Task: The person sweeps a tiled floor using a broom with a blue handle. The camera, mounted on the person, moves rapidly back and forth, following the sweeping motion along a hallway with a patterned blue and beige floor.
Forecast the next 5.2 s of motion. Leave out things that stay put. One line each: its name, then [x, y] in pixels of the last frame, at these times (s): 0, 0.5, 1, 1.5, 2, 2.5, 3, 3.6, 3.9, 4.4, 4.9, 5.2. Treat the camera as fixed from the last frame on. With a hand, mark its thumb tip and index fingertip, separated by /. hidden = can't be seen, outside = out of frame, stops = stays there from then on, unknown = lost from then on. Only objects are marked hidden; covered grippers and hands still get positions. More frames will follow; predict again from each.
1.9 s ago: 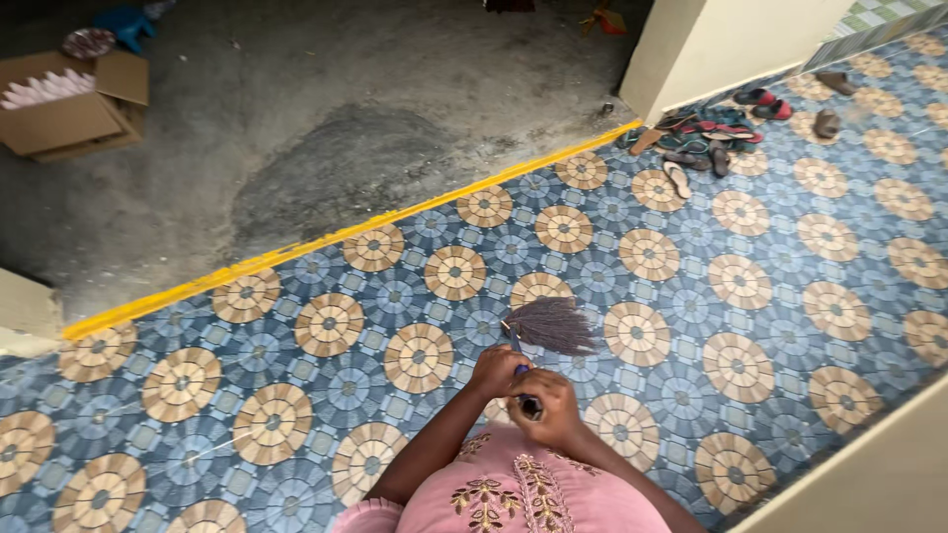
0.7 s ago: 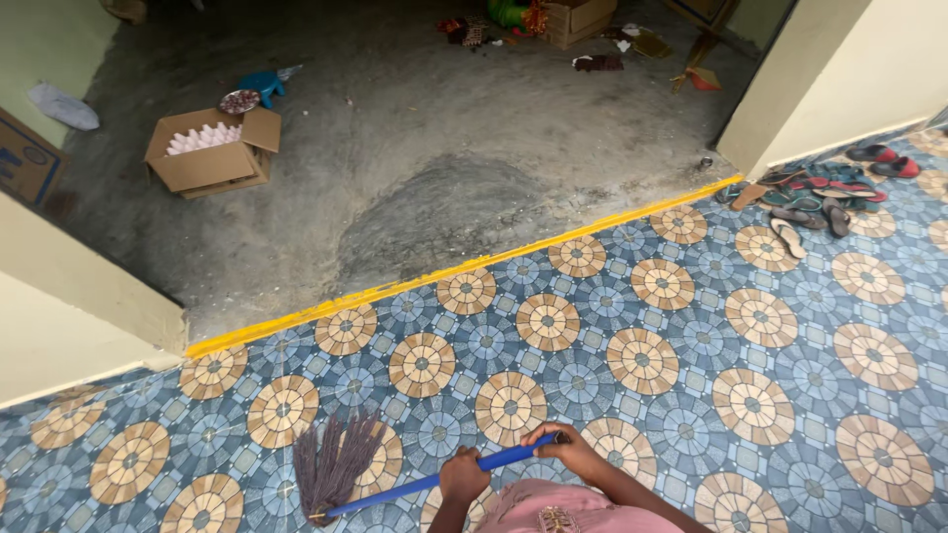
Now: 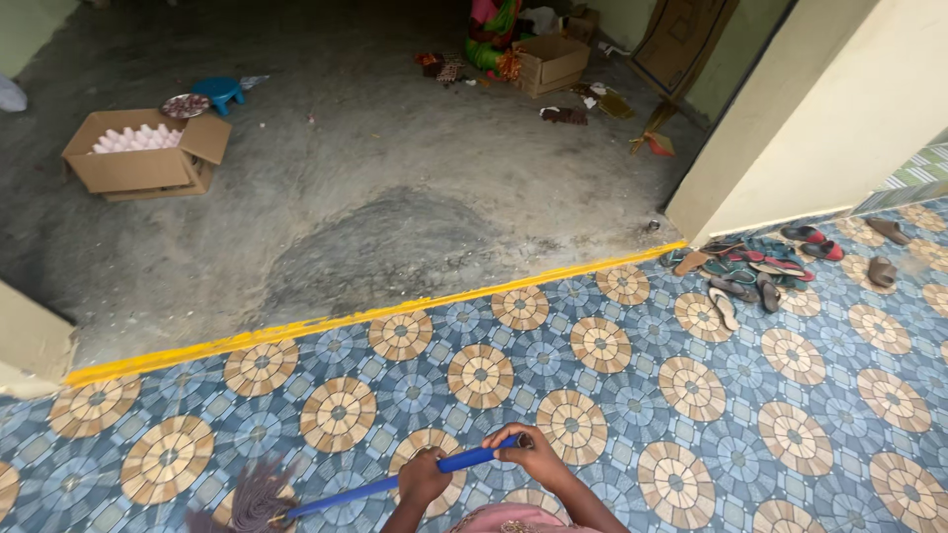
blue-handled broom with purple-gray strands: [358, 493] [555, 392] [623, 407] [580, 405] [445, 408] [300, 475] [353, 490] [449, 393] [549, 372] [590, 377] [521, 365] [436, 358]
left hand: [449, 471]/[447, 459] [617, 444]/[617, 433] [623, 465]/[633, 454] [566, 454]/[575, 446] [462, 448]/[464, 441] [366, 490]/[367, 471] [430, 476]/[422, 455] [515, 424]/[515, 402] [594, 427]/[599, 412] [597, 422]/[599, 415] [530, 414]/[537, 405] [474, 413]/[476, 403]
right hand: [498, 455]/[496, 448] [656, 469]/[655, 461] [592, 502]/[605, 496] [535, 480]/[545, 477] [445, 509]/[451, 501] [410, 520]/[406, 515] [484, 469]/[484, 462] [572, 438]/[575, 432] [630, 450]/[639, 445] [569, 432]/[578, 427] [499, 426]/[507, 419] [469, 421]/[475, 412]

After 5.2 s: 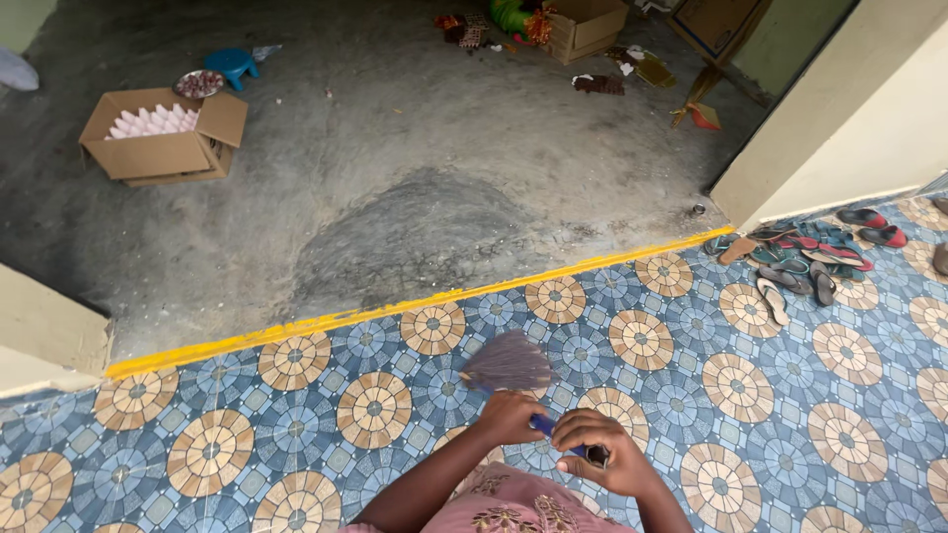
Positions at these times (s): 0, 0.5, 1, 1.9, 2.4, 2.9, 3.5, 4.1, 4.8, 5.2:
blue-handled broom with purple-gray strands: [501, 382] [376, 445] [382, 442] [537, 371] [654, 385] [619, 385] [470, 365] [364, 410] [411, 407] [531, 329]
left hand: [540, 435]/[541, 423] [457, 440]/[455, 423] [463, 440]/[463, 422] [592, 413]/[595, 399] [676, 436]/[688, 426] [624, 428]/[625, 423] [489, 402]/[492, 395] [429, 425]/[424, 407] [494, 406]/[487, 391] [600, 359]/[598, 343]
right hand: [556, 468]/[560, 457] [514, 441]/[503, 424] [521, 441]/[515, 428] [643, 450]/[644, 442] [696, 459]/[701, 460] [597, 448]/[600, 436] [473, 443]/[471, 430] [470, 433]/[455, 414] [548, 394]/[545, 382] [662, 362]/[661, 352]

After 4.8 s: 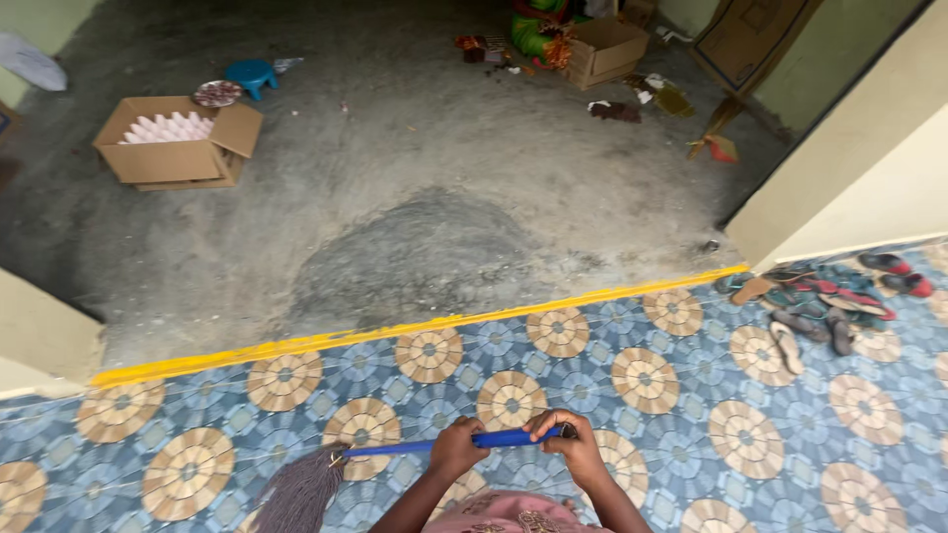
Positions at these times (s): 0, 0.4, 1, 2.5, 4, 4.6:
blue-handled broom with purple-gray strands: [397, 449] [532, 372] [715, 372] [453, 370] [445, 370] [624, 310]
left hand: [486, 450]/[480, 432] [603, 408]/[602, 390] [724, 437]/[728, 425] [485, 410]/[492, 397] [513, 382]/[509, 373] [668, 359]/[669, 350]
right hand: [545, 450]/[543, 437] [671, 426]/[671, 415] [738, 459]/[744, 455] [518, 444]/[519, 436] [567, 389]/[566, 382] [699, 377]/[703, 371]

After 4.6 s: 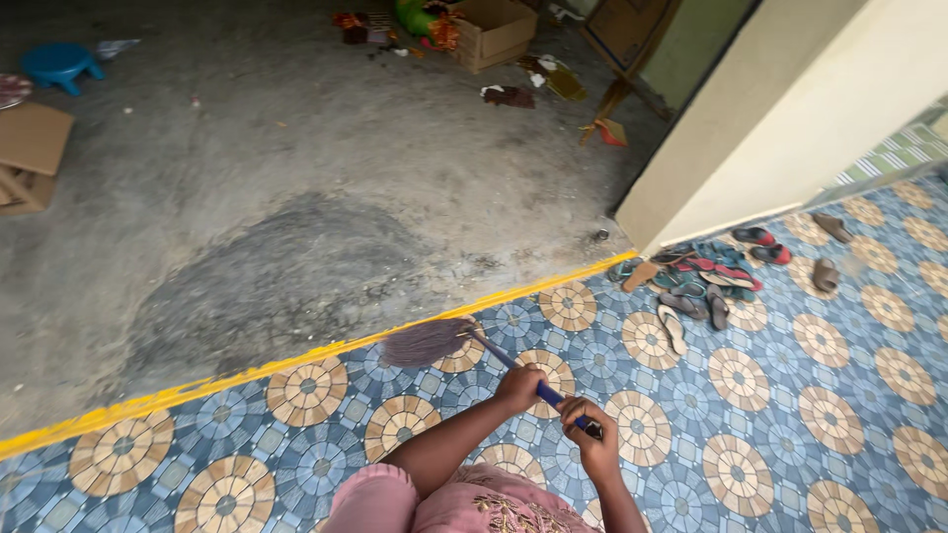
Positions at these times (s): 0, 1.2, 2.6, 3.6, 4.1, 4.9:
blue-handled broom with purple-gray strands: [495, 352] [430, 389] outside [432, 504] outside outside
left hand: [546, 395]/[546, 385] [447, 432]/[452, 422] outside outside/[501, 511] outside outside
right hand: [567, 432]/[569, 426] [424, 478]/[424, 474] outside outside outside outside

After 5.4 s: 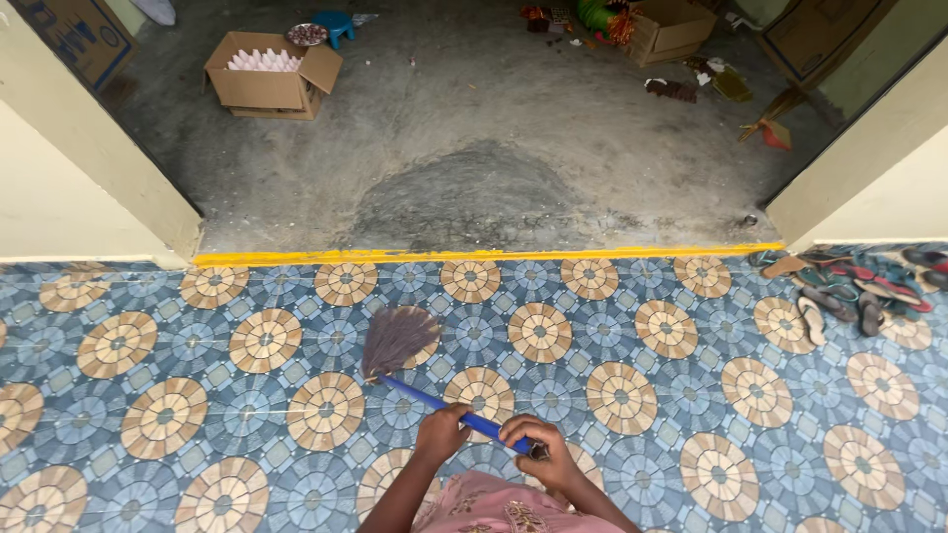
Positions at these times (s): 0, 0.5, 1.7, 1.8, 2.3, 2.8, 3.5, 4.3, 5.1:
blue-handled broom with purple-gray strands: [412, 392] [377, 463] outside outside outside outside outside [436, 379] [639, 284]
left hand: [469, 430]/[470, 412] [455, 471]/[454, 456] outside outside outside outside outside [499, 390]/[499, 377] [642, 339]/[659, 333]
right hand: [519, 462]/[512, 449] [519, 498]/[512, 486] outside outside outside outside outside [571, 379]/[572, 370] [642, 333]/[651, 335]

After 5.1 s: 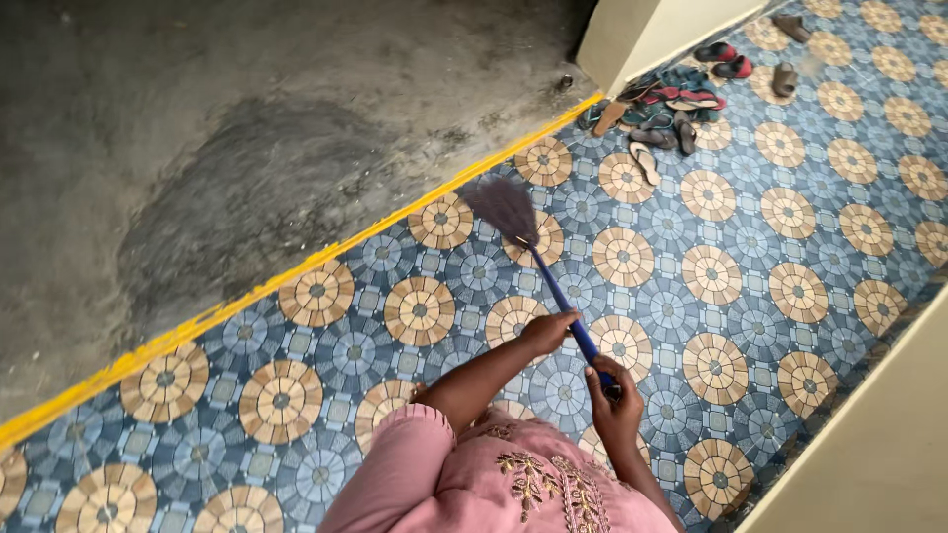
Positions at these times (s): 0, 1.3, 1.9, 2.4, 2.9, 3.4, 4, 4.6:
blue-handled broom with purple-gray strands: [550, 281] [602, 246] [480, 292] [338, 438] outside [348, 511] [457, 324] [641, 263]
left hand: [571, 329]/[585, 314] [592, 269]/[594, 261] [508, 311]/[505, 299] [410, 408]/[394, 397] [396, 475]/[373, 471] [418, 435]/[393, 426] [531, 324]/[520, 304] [654, 294]/[652, 274]
right hand: [589, 370]/[598, 365] [575, 271]/[589, 271] [532, 357]/[542, 348] [469, 428]/[465, 423] [455, 455]/[444, 456] [465, 412]/[457, 413] [590, 330]/[588, 323] [708, 309]/[712, 302]

